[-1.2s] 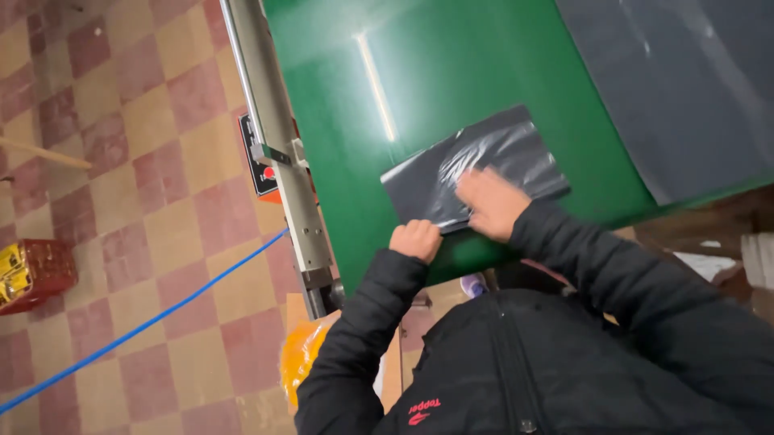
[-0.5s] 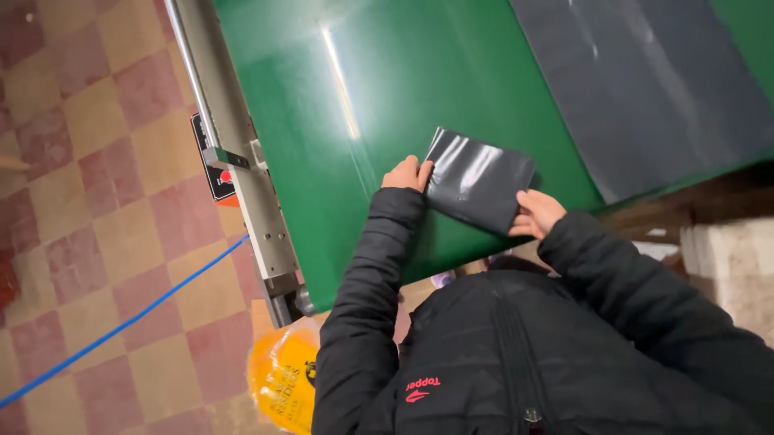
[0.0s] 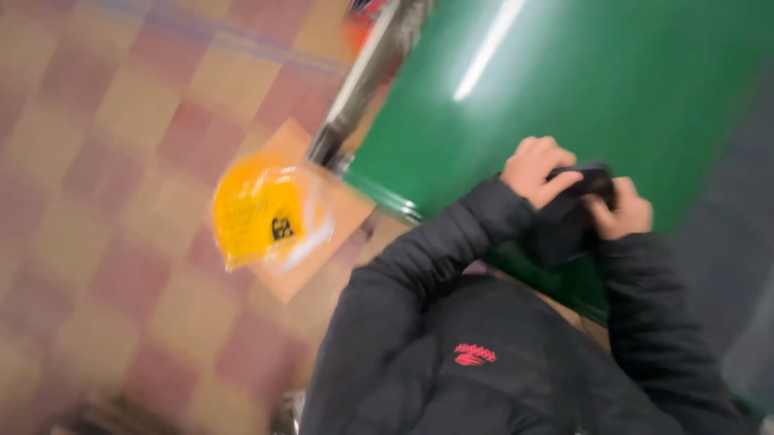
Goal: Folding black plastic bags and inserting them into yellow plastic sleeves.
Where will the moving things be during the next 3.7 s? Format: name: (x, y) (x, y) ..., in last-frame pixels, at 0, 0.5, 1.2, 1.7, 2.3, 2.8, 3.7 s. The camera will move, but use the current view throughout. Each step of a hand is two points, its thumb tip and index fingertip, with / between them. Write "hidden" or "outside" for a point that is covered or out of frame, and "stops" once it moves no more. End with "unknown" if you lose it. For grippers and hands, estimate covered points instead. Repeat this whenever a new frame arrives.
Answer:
folded black plastic bag: (571, 213) (532, 208) (518, 229) (552, 263) (503, 233) (499, 218) (590, 304)
yellow printed plastic sleeve: (265, 225) (251, 225) (299, 152) (528, 128) (540, 115) (548, 122) (702, 320)
left hand: (569, 174)/(562, 165) (303, 216)/(296, 215) (348, 189)/(353, 185) (517, 186)/(514, 180) (533, 181)/(534, 177) (463, 170)/(455, 165) (516, 299)/(525, 292)
right hand: (584, 197)/(604, 186) (547, 210)/(552, 201) (543, 236)/(548, 223) (587, 274)/(590, 251) (519, 228)/(527, 213) (551, 179)/(547, 181) (663, 273)/(652, 279)

